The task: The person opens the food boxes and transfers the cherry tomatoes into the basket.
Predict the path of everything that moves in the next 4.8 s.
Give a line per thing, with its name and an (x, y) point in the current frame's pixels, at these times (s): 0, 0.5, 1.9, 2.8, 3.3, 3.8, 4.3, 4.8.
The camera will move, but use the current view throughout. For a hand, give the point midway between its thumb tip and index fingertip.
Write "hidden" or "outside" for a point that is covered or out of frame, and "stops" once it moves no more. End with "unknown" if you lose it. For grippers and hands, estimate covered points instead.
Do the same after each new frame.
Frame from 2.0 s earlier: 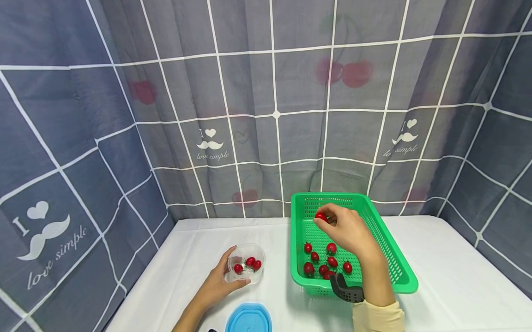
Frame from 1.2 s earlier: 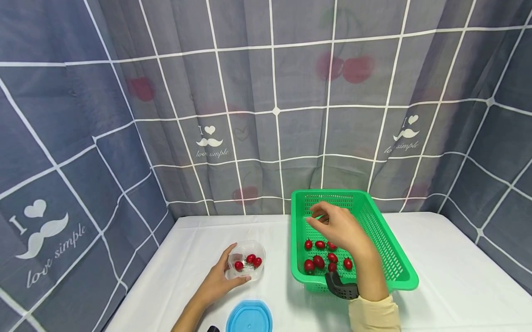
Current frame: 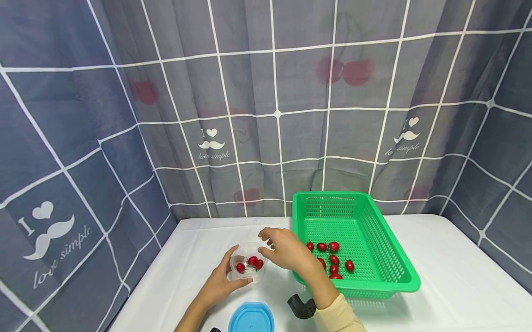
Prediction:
red cherry tomato: (240, 267) (240, 267) hidden (239, 269) (239, 265) (238, 264) (240, 260) (244, 251)
right hand: (256, 247) (245, 259) (235, 271) (236, 273) (233, 270) (234, 270) (235, 265) (239, 256)

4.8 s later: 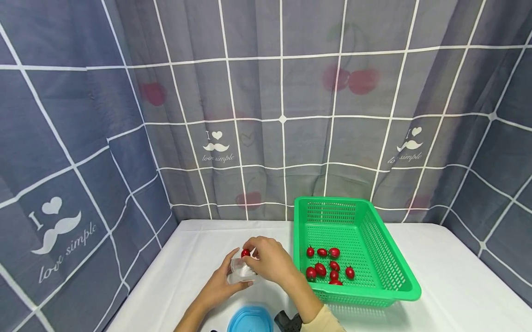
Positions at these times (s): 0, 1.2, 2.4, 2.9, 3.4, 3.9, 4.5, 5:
red cherry tomato: (245, 254) (273, 229) (322, 214) (328, 214) (327, 214) (344, 270) stops
right hand: (241, 258) (268, 232) (319, 215) (326, 214) (325, 215) (319, 217) (284, 232) (261, 245)

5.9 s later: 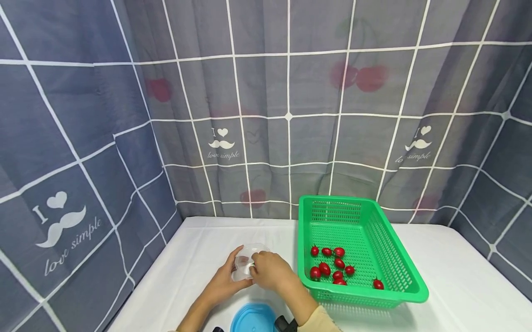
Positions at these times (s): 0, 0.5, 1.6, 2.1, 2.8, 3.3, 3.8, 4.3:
red cherry tomato: hidden hidden (251, 265) (248, 265) (257, 245) (268, 234) (281, 226) (293, 220)
right hand: (250, 270) (249, 272) (242, 272) (243, 271) (252, 250) (263, 238) (275, 230) (287, 225)

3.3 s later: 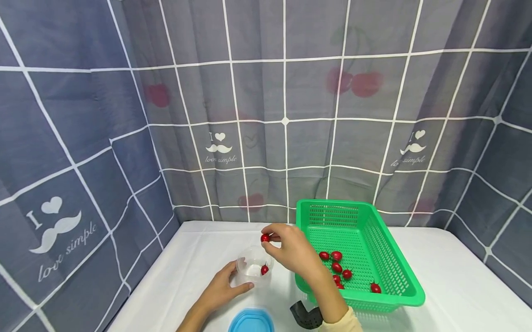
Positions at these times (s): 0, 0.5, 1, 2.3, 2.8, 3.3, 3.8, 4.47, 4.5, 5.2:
red cherry tomato: (265, 238) (278, 229) (290, 224) (328, 265) stops
right hand: (260, 242) (272, 234) (284, 229) (319, 225) (315, 226) (285, 237) (256, 254) (250, 273) (250, 273) (251, 278)

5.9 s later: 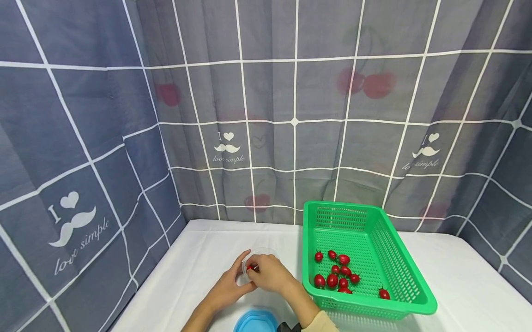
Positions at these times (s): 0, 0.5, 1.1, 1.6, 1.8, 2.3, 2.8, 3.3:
red cherry tomato: (252, 267) (250, 267) (254, 255) (265, 242) (269, 238) (290, 228) (315, 222) (335, 225)
right hand: (244, 275) (245, 273) (249, 259) (258, 246) (263, 242) (284, 232) (310, 224) (333, 225)

